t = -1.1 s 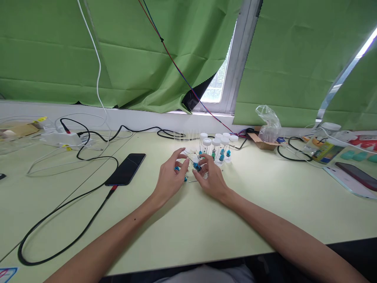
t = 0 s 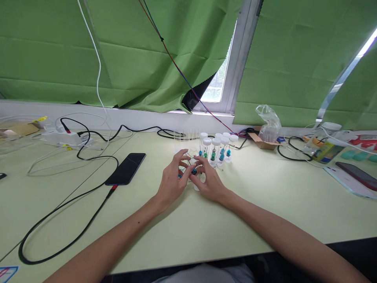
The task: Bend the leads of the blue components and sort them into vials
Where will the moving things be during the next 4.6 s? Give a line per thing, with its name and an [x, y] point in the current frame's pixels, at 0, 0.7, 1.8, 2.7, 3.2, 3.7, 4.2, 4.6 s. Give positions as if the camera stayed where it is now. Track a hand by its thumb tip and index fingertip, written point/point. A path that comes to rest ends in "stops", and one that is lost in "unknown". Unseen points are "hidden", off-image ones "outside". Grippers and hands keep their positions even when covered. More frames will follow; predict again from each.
left hand: [193, 166]/[188, 151] [193, 167]/[188, 153] [194, 166]/[190, 158] [188, 157]/[184, 160] [187, 157]/[179, 173] [188, 160]/[179, 175] [190, 164]/[180, 175] [191, 168]/[182, 174]
right hand: [191, 176]/[193, 159] [192, 176]/[193, 160] [192, 175]/[193, 160] [191, 176]/[193, 160] [191, 176]/[191, 163] [191, 176]/[191, 165] stops

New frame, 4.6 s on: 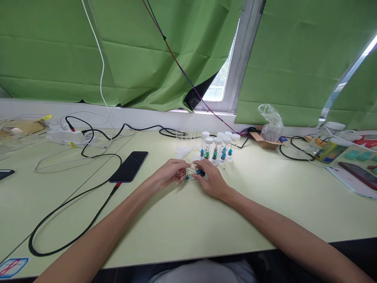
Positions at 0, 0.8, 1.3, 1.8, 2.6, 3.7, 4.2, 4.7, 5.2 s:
white-based wire stand with blue component: [199, 171] [201, 172] [198, 171] [192, 171] [189, 170] [190, 168] [188, 166] [186, 163] [191, 162]
left hand: [193, 166]/[184, 172] [195, 161]/[189, 170] [200, 165]/[197, 160] [194, 160]/[188, 157] [188, 157]/[182, 157] [189, 159]/[183, 157] [187, 157]/[181, 154] [192, 161]/[188, 153] [192, 162]/[193, 154]
right hand: [194, 175]/[191, 164] [194, 174]/[193, 163] [195, 173]/[195, 161] [199, 166]/[196, 163] [202, 171]/[199, 172] [201, 175]/[201, 178] [205, 169]/[203, 171] [211, 159]/[209, 162] [209, 165]/[206, 162]

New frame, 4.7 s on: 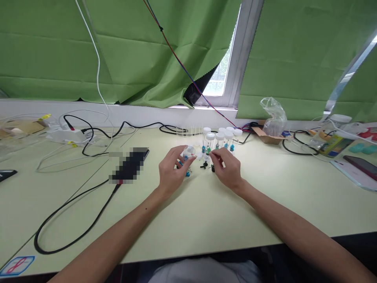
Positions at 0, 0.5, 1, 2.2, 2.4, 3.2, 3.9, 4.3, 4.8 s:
white-based wire stand with blue component: [187, 160] [192, 159] [197, 162] [200, 162] [200, 163] [197, 169] [202, 166] stops
thin metal rod: [210, 152] [205, 155] [203, 158] [207, 159] [207, 160] hidden hidden hidden hidden
left hand: [193, 157]/[189, 149] [194, 159]/[194, 150] [199, 164]/[201, 155] [204, 167]/[205, 158] [205, 168]/[206, 159] [199, 161]/[195, 156] [185, 154]/[183, 156] [185, 155]/[183, 165] [184, 155]/[183, 165]
right hand: [213, 155]/[210, 158] [211, 161]/[208, 159] [206, 165]/[203, 161] [210, 161]/[208, 156] [210, 161]/[208, 157] [197, 172]/[197, 155] [200, 168]/[200, 152] stops

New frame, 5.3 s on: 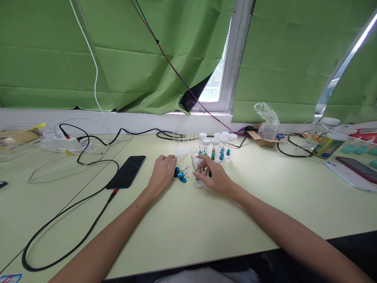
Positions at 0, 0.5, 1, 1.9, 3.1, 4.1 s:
round white cap: hidden [168, 157] [170, 157] [177, 160] [173, 165] [176, 165]
left hand: [175, 159]/[177, 160] [171, 157]/[173, 154] [180, 154]/[178, 153] [179, 152]/[184, 158] [180, 160]/[180, 170] [184, 162]/[182, 167]
right hand: [195, 174]/[196, 159] [195, 177]/[194, 162] [195, 178]/[192, 165] [194, 181]/[190, 168] stops

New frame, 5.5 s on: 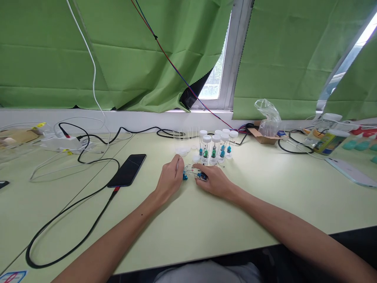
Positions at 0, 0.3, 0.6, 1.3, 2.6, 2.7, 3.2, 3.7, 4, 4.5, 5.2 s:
white-based wire stand with blue component: [200, 175] [199, 175] [198, 175] [198, 173] [198, 178] [198, 178] [198, 177] [196, 174] [196, 172] [195, 170] [189, 151]
round white cap: [177, 164] [177, 165] [176, 165] hidden [174, 165] [174, 165] [174, 166] [176, 161] [181, 154] [182, 154] [189, 133]
left hand: [182, 159]/[181, 169] [181, 159]/[180, 169] [181, 159]/[180, 169] [178, 153]/[183, 163] [181, 159]/[177, 170] [181, 160]/[177, 171] [180, 160]/[179, 172] [174, 149]/[183, 159] [187, 157]/[185, 150] [192, 160]/[188, 149] [193, 143]/[191, 131]
right hand: [198, 178]/[191, 167] [198, 179]/[190, 168] [198, 179]/[190, 170] [196, 177]/[190, 168] [197, 181]/[189, 173] [197, 181]/[189, 173] [197, 182]/[189, 174] [189, 177]/[189, 170] [189, 174]/[191, 170] [189, 175]/[191, 169] [196, 177]/[194, 174]

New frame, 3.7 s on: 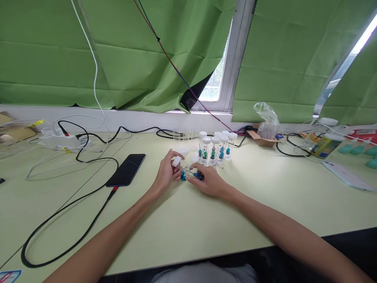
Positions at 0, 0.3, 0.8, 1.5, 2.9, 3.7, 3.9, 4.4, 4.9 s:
white-based wire stand with blue component: [196, 175] [196, 172] [194, 171] [188, 152] [199, 151] stops
round white cap: [176, 161] [181, 155] [182, 154] [189, 134] [201, 134] stops
left hand: [174, 150]/[183, 160] [187, 157]/[185, 150] [191, 161]/[188, 150] [193, 144]/[191, 132] [202, 140]/[204, 132] [198, 130]/[202, 132] [198, 131]/[202, 133] [205, 124]/[204, 127] [203, 126]/[203, 128]
right hand: [189, 178]/[189, 171] [188, 175]/[190, 171] [189, 176]/[191, 170] [195, 177]/[194, 175] stops

